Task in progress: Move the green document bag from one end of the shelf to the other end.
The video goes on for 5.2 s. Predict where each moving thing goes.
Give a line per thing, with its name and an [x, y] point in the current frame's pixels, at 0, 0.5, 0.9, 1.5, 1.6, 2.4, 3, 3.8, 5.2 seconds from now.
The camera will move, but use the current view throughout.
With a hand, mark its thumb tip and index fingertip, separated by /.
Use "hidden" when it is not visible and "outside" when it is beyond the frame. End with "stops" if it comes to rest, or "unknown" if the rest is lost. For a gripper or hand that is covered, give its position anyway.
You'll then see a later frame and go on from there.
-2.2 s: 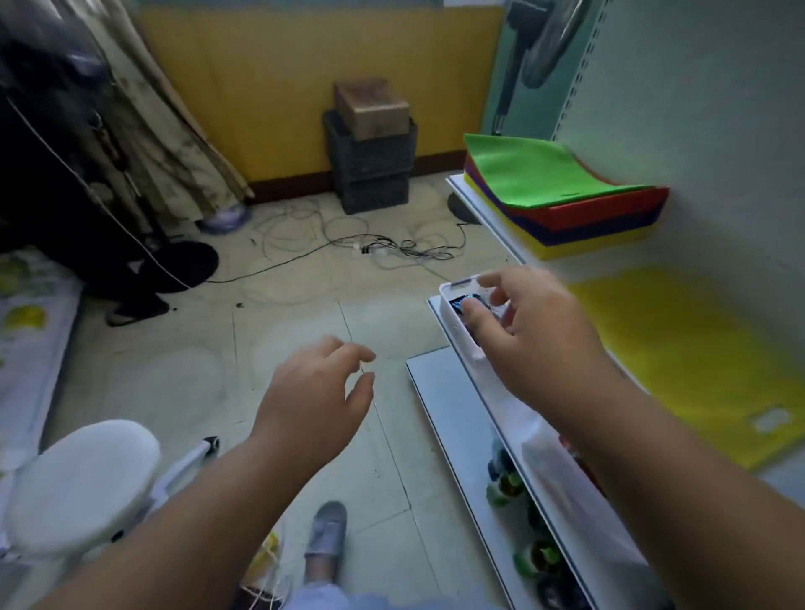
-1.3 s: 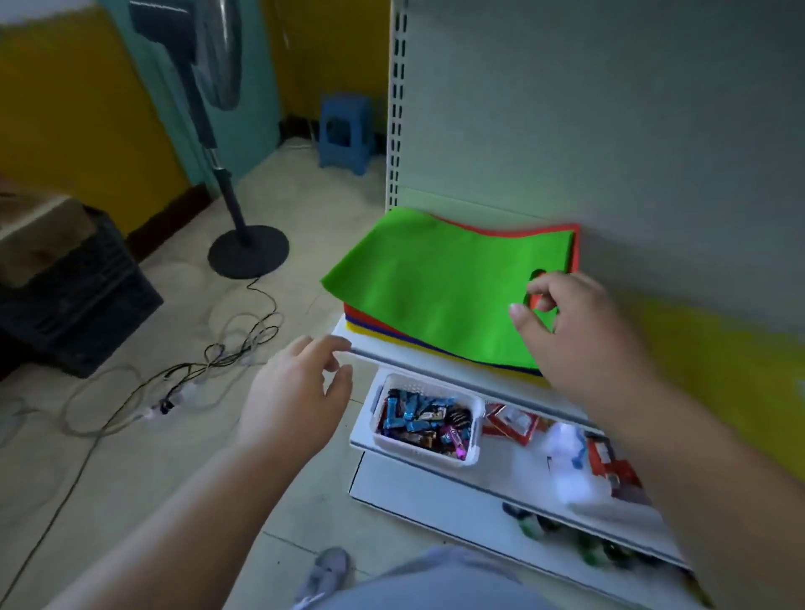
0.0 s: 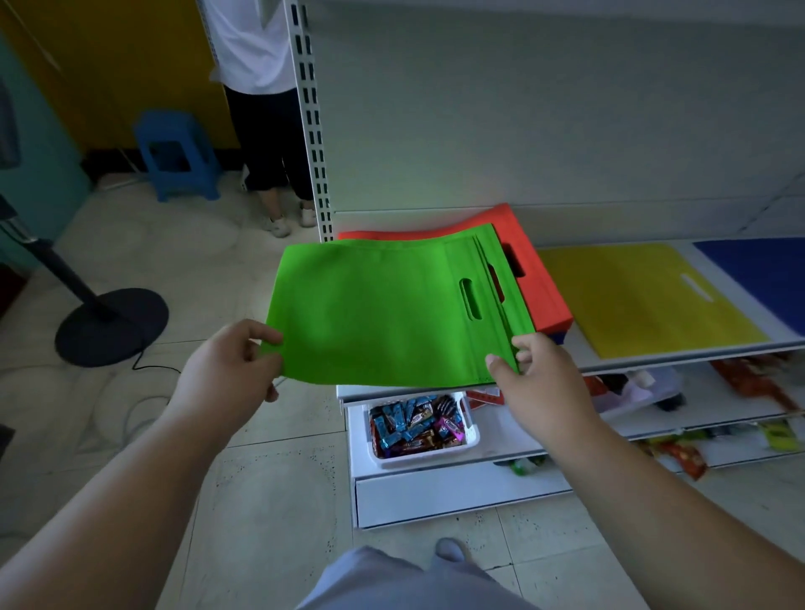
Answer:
green document bag: [384, 312] [375, 339] [460, 302] outside outside outside outside outside hidden
left hand: [271, 360]/[282, 343] [256, 391]/[280, 377] [332, 386]/[355, 353] outside outside outside outside outside outside
right hand: [487, 354]/[511, 335] [474, 365]/[466, 315] [598, 362]/[591, 320] outside outside outside outside outside outside

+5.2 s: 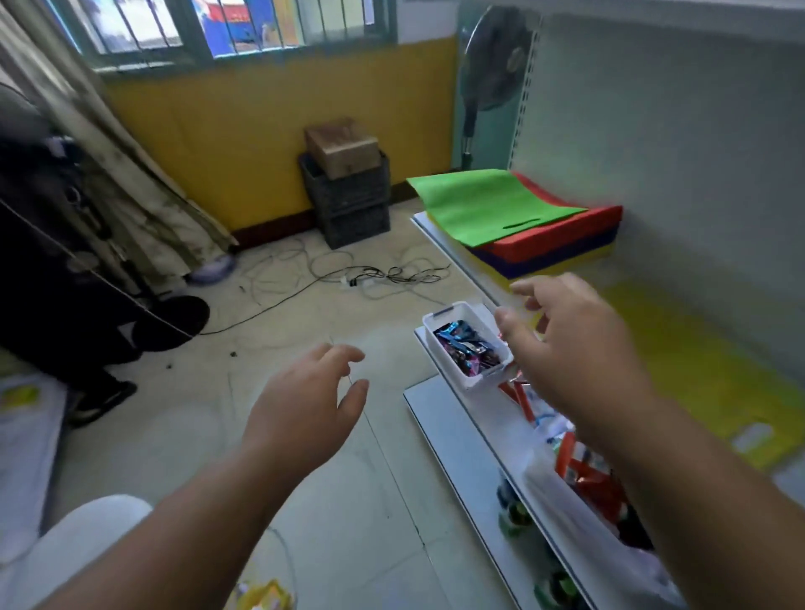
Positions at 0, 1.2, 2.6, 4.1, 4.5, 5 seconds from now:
green document bag: [491, 205] [459, 180] outside hidden hidden hidden
left hand: [365, 376]/[364, 352] [420, 179]/[419, 182] outside unknown
right hand: [499, 309]/[508, 288] [462, 228]/[468, 226] unknown

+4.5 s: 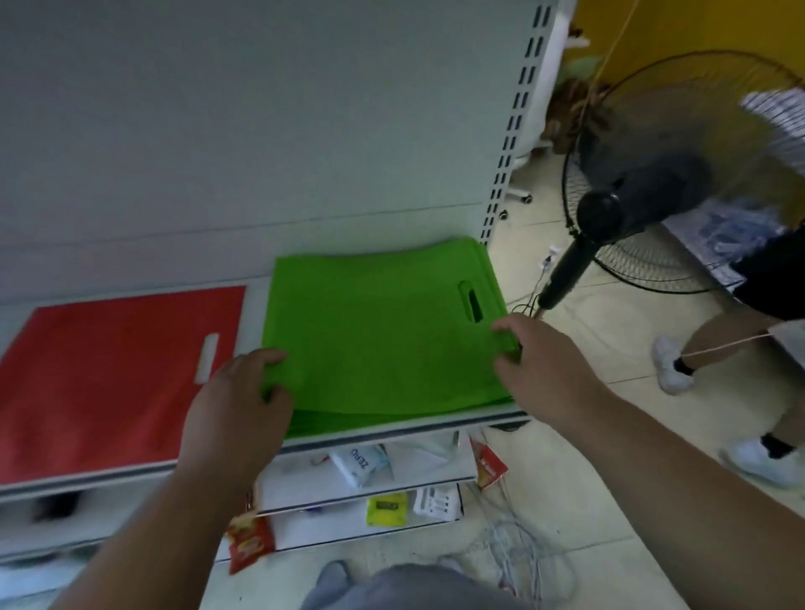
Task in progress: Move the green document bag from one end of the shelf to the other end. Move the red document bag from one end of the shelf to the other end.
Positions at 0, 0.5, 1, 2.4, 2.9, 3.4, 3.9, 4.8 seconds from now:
green document bag: [384, 333] [384, 333] [424, 312] stops
left hand: [277, 391]/[286, 351] [284, 399]/[273, 360] [33, 548]/[31, 501] unknown
right hand: [496, 354]/[488, 319] [493, 359]/[487, 321] [109, 448]/[135, 388] unknown

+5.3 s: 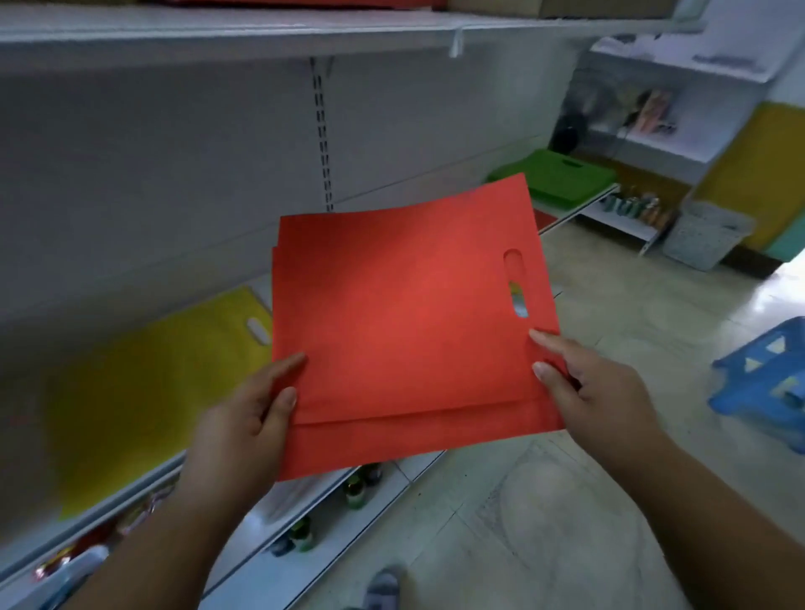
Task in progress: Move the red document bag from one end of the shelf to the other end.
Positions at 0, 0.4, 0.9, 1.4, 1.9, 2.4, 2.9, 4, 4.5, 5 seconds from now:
red document bag: [413, 330] [534, 256] [501, 227] [464, 219] [468, 240] [445, 230] stops
left hand: [294, 391]/[310, 358] [461, 259]/[477, 236] [478, 221]/[483, 208] [462, 221]/[460, 212] [479, 234]/[474, 234] [482, 246]/[472, 238] [360, 475]/[344, 457] outside outside outside
right hand: [538, 369]/[530, 332] [636, 286]/[635, 259] [587, 210]/[577, 198] [538, 194]/[525, 178] [537, 211]/[529, 207] [523, 207]/[514, 197] [367, 312]/[335, 290] outside outside outside

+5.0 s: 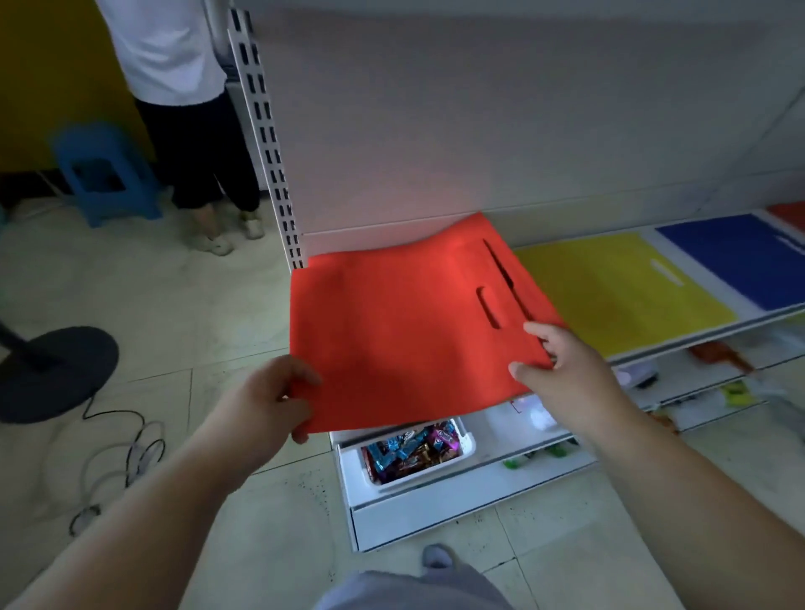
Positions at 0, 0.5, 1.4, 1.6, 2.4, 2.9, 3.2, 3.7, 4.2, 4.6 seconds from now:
red document bag: [402, 337] [494, 317] outside outside outside outside outside outside stops
left hand: [300, 411]/[318, 386] [370, 384]/[407, 349] outside outside outside outside outside outside outside [700, 518]/[664, 500]
right hand: [508, 365]/[516, 324] [654, 381]/[652, 332] outside outside outside outside outside outside outside [701, 340]/[650, 315]

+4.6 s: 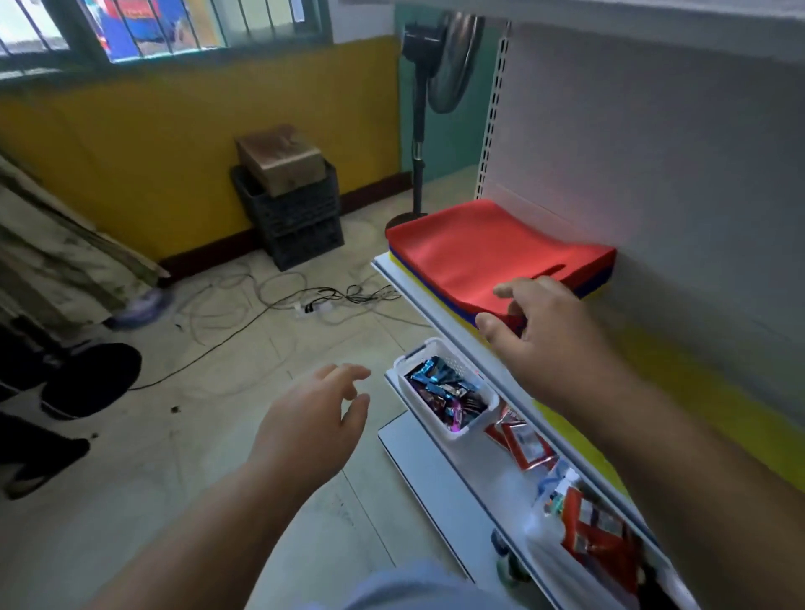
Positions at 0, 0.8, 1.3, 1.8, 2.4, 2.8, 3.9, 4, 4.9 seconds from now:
red document bag: [493, 255] [493, 255] [467, 247] [436, 254] [508, 350] outside hidden hidden hidden
left hand: [364, 389]/[371, 369] [391, 231]/[402, 225] [394, 219]/[400, 220] [374, 221]/[376, 215] [411, 281]/[429, 266] [647, 523]/[710, 547] unknown
right hand: [480, 314]/[492, 289] [478, 288]/[524, 282] [457, 269]/[516, 287] [422, 286]/[457, 268] [482, 472]/[533, 444] outside unknown

